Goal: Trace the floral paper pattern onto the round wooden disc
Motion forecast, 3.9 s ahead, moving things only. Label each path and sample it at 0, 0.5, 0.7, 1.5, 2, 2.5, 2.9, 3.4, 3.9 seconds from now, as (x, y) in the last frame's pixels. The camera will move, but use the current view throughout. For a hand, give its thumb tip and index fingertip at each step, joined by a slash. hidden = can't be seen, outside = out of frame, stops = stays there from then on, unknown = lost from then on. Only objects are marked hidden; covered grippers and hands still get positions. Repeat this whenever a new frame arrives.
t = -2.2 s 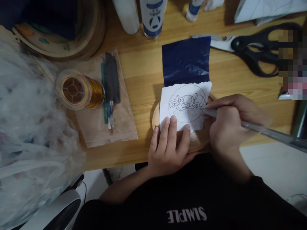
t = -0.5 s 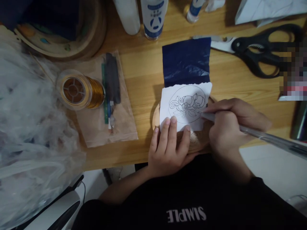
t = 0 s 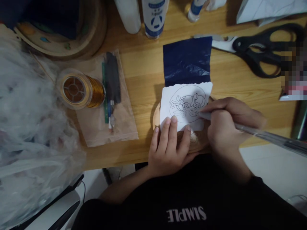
clear gel pen: (254, 132) (255, 132) (257, 132) (258, 132) (260, 132) (260, 133) (275, 131) (302, 140) (228, 138)
left hand: (202, 153)/(188, 126) (202, 154)/(188, 126) (202, 153)/(188, 126) (202, 154)/(188, 126) (202, 154)/(188, 126) (201, 153)/(187, 126) (200, 152)/(188, 128) (195, 149)/(189, 129) (195, 148)/(188, 127)
right hand: (215, 113)/(199, 109) (214, 113)/(199, 111) (216, 113)/(202, 109) (217, 113)/(202, 109) (219, 111)/(204, 108) (219, 111)/(205, 109) (237, 95)/(226, 100) outside/(245, 105) (219, 128)/(226, 108)

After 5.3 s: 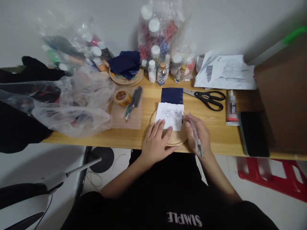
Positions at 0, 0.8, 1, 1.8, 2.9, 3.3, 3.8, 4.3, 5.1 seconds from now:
clear gel pen: (196, 136) (180, 101) (181, 101) (173, 99) (170, 105) (168, 108) (169, 108) (197, 114) (186, 140)
dark blue carbon paper sheet: (172, 96) (169, 94) (169, 94) (168, 89) (171, 92) (173, 93) (172, 92) (172, 95) (172, 95)
right hand: (186, 123)/(183, 115) (165, 102)/(165, 95) (166, 101)/(165, 96) (160, 101)/(155, 96) unknown

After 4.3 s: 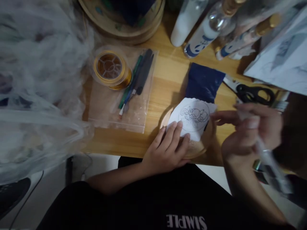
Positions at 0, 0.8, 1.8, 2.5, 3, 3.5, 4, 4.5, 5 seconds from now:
clear gel pen: (263, 150) (204, 157) (208, 159) (251, 160) (234, 153) (227, 148) (229, 148) stops
left hand: (194, 163)/(188, 134) (187, 156)/(187, 135) (185, 161)/(190, 136) (185, 159)/(189, 137) (183, 155)/(191, 140) (181, 154)/(191, 141) (180, 147)/(186, 136) (185, 150)/(188, 135) (186, 153)/(189, 135)
right hand: (239, 120)/(228, 109) (200, 143)/(203, 139) (201, 142)/(205, 140) (230, 126)/(236, 123) (201, 122)/(192, 124) (199, 123)/(190, 121) (201, 124)/(191, 122) (198, 124)/(190, 123) (198, 124)/(190, 121)

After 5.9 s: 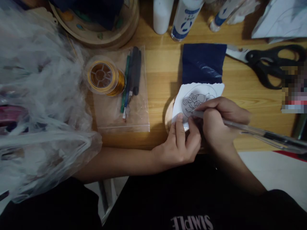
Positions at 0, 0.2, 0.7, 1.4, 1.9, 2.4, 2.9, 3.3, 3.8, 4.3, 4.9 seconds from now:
left hand: (198, 143)/(198, 125) (194, 141)/(197, 125) (198, 144)/(198, 125) (198, 146)/(199, 126) (198, 145)/(199, 126) (199, 145)/(198, 126) (198, 144)/(197, 125) (197, 143)/(197, 125) (192, 139)/(197, 125) stops
right hand: (205, 111)/(195, 111) (207, 111)/(196, 111) (206, 111)/(197, 111) (209, 111)/(199, 111) (210, 111)/(199, 112) (210, 111)/(198, 112) (212, 110)/(202, 111) (212, 111)/(202, 110) (217, 113)/(206, 109) (217, 113)/(204, 110) (214, 112)/(203, 110)

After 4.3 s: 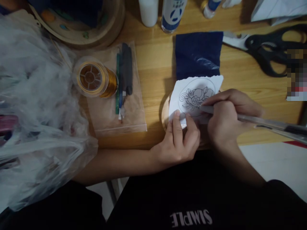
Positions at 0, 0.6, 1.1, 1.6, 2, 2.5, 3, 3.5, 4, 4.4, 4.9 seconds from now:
clear gel pen: (253, 120) (252, 120) (251, 126) (246, 124) (244, 124) (246, 123) (247, 124) (245, 123) (247, 123) stops
right hand: (215, 107)/(202, 106) (212, 107)/(200, 106) (207, 106)/(195, 107) (202, 106)/(190, 106) (202, 105)/(190, 107) (204, 105)/(194, 105) (205, 105)/(194, 104) (204, 105)/(191, 106) (204, 105)/(192, 105) stops

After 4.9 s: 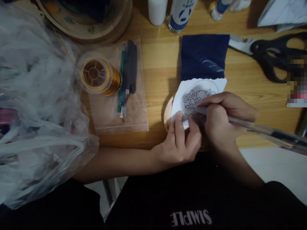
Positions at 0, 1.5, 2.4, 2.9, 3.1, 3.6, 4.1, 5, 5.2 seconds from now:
clear gel pen: (251, 127) (255, 125) (262, 126) (282, 120) (294, 118) (230, 147) (218, 148) (215, 145) (216, 145)
left hand: (197, 142)/(199, 123) (200, 143)/(197, 125) (199, 140)/(197, 123) (201, 145)/(201, 124) (195, 144)/(201, 127) (202, 150)/(199, 123) (211, 128)/(196, 110) (187, 86)/(197, 91) (187, 87)/(199, 91)
right hand: (208, 107)/(196, 106) (212, 107)/(201, 107) (220, 108)/(209, 106) (260, 100)/(249, 100) (287, 96)/(266, 97) (208, 123)/(212, 112) (210, 125)/(208, 114) stops

